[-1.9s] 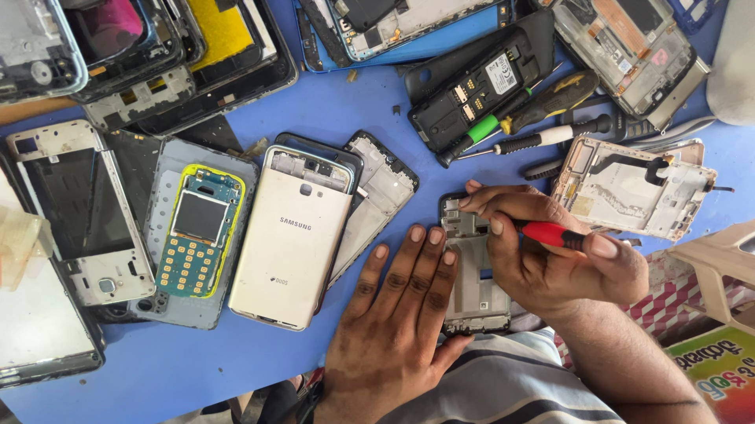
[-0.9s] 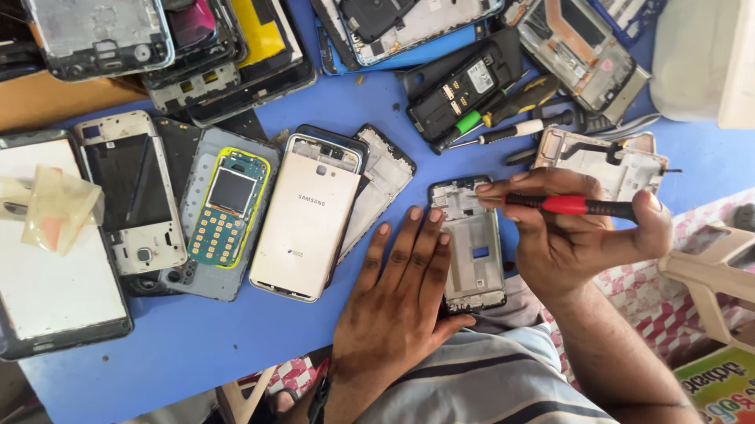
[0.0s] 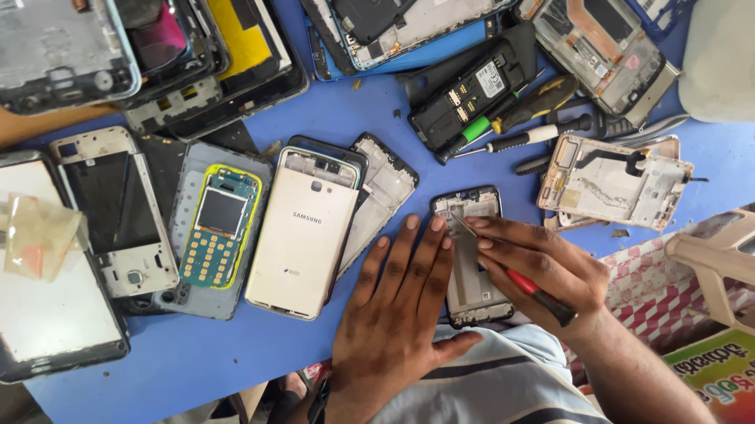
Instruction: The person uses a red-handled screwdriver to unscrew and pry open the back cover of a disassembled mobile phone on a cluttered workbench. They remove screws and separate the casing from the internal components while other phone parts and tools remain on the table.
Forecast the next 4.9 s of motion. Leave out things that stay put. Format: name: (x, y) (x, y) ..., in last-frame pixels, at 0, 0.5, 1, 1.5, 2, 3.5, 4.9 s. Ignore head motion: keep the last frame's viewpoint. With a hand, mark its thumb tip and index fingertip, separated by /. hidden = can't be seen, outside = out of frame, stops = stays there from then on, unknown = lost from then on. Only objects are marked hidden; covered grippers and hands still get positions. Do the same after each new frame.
red-handled screwdriver: (523, 281) (517, 284) (518, 290) (516, 293) (516, 292) (536, 269) (530, 276)
left hand: (482, 340)/(441, 239) (476, 323)/(442, 242) (480, 328)/(444, 260) (478, 323)/(443, 258) (478, 317)/(444, 256) (480, 333)/(441, 252) (474, 329)/(442, 255)
right hand: (481, 254)/(487, 238) (477, 254)/(487, 241) (482, 257)/(484, 242) (476, 261)/(480, 244) (479, 257)/(480, 239) (498, 238)/(504, 219) (493, 243)/(486, 227)

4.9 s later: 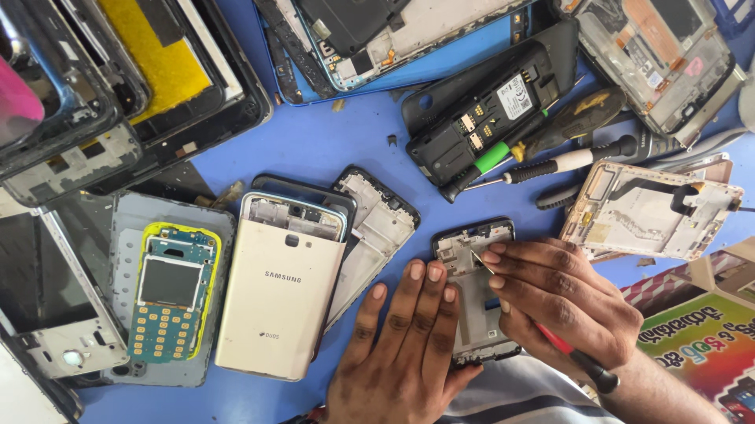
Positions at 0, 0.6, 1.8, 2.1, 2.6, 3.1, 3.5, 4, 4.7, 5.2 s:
red-handled screwdriver: (550, 334) (546, 332) (543, 324) (548, 326) (546, 328) (540, 327) (546, 322) (544, 326) (544, 322) (535, 321)
right hand: (505, 283)/(500, 272) (501, 288)/(494, 268) (497, 280)/(493, 263) (502, 279)/(496, 266) (498, 283)/(491, 264) (493, 275)/(487, 265) (496, 273)/(496, 257) (499, 276)/(493, 267) (501, 270)/(496, 262) (489, 279)/(486, 261)

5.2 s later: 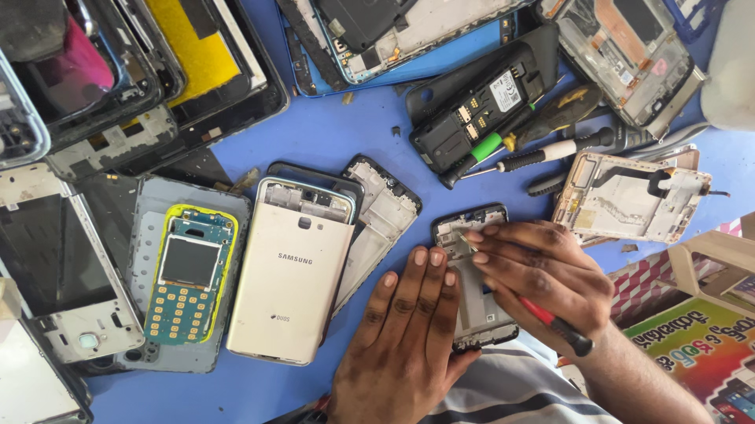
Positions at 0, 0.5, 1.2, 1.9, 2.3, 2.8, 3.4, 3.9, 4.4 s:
red-handled screwdriver: (533, 307) (594, 344) (664, 382) (622, 393) outside outside outside (549, 414) hidden
left hand: (474, 357)/(446, 271) (484, 372)/(447, 287) (478, 284)/(487, 268) (425, 407)/(416, 407) outside outside/(494, 420) outside outside/(407, 413) outside
right hand: (488, 272)/(485, 252) (548, 304)/(554, 278) (622, 354)/(641, 310) (603, 356)/(595, 359) outside outside outside (483, 411)/(493, 413) outside

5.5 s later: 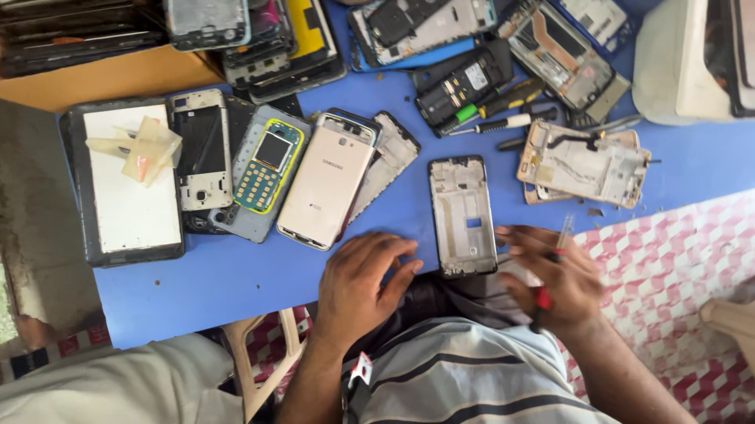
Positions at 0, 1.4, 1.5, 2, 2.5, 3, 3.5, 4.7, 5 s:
red-handled screwdriver: (549, 286) (599, 379) (577, 388) outside outside outside (429, 308) outside (582, 387)
left hand: (419, 264)/(410, 247) (446, 253)/(415, 254) (428, 207)/(415, 201) (399, 63)/(395, 65) (408, 13)/(402, 21) (427, 8)/(421, 13) (436, 14)/(426, 18) unknown
right hand: (496, 271)/(516, 244) (575, 360)/(570, 340) (551, 369)/(542, 352) outside outside outside (399, 287)/(386, 249) (475, 403)/(464, 337) (552, 361)/(538, 295)

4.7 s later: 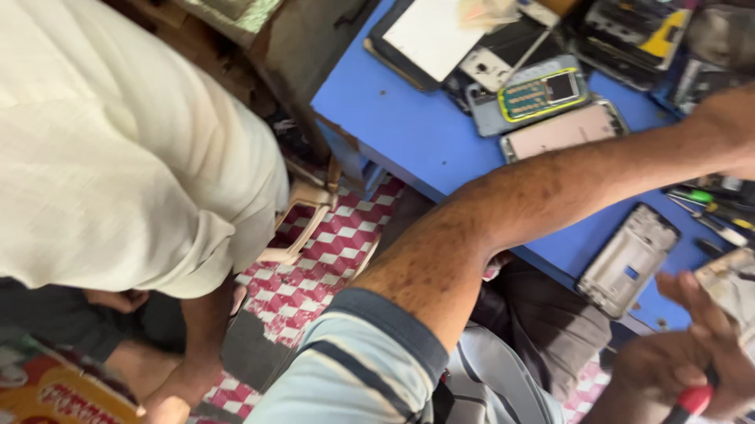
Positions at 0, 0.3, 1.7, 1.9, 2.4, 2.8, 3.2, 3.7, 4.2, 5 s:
red-handled screwdriver: (694, 399) outside outside outside outside outside outside outside outside outside
grey phone mid-frame with black rim: (629, 259) (629, 259) (685, 288) (684, 286) (679, 290) (677, 294) (678, 295) (681, 299) (684, 302) (681, 294)
right hand: (681, 354)/(705, 309) (727, 398)/(739, 351) (741, 281)/outside (745, 281)/outside (736, 273)/outside (719, 278)/(753, 273) (731, 274)/(753, 274) (742, 264)/outside (737, 267)/outside (731, 269)/outside

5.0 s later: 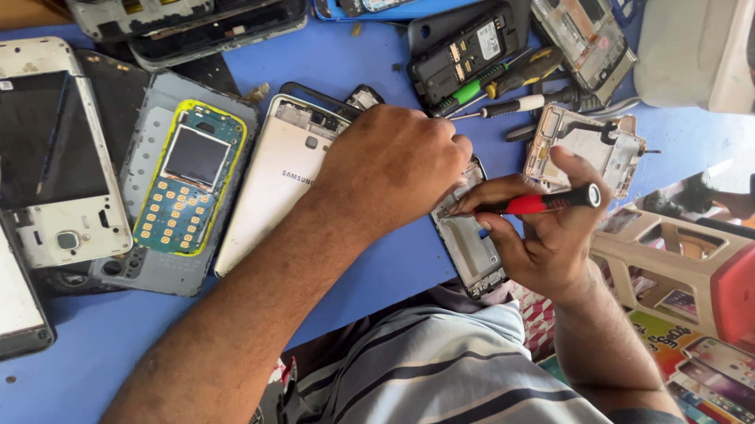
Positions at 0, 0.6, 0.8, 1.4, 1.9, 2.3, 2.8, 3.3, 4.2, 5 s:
red-handled screwdriver: (527, 205) (538, 189) (544, 194) (543, 201) (555, 206) (548, 213) (527, 226) (536, 255) (544, 239) (539, 245)
grey phone mid-frame with black rim: (471, 228) (491, 233) (485, 236) (499, 238) (491, 241) (488, 239) (490, 239) (488, 236) stops
left hand: (453, 166)/(437, 160) (469, 182)/(442, 164) (462, 180)/(435, 163) (478, 183)/(455, 165) (474, 196)/(454, 169) (469, 197)/(449, 170) (458, 180)/(446, 172) (454, 183)/(444, 177) (447, 183)/(441, 178) (444, 184)/(436, 180)
right hand: (482, 209)/(552, 154) (475, 227)/(604, 160) (480, 226)/(608, 154) (476, 220)/(563, 204) (492, 216)/(620, 176) (490, 221)/(605, 185) (481, 226)/(565, 205) (493, 249)/(498, 237) (501, 231)/(547, 222) (478, 237)/(510, 224)

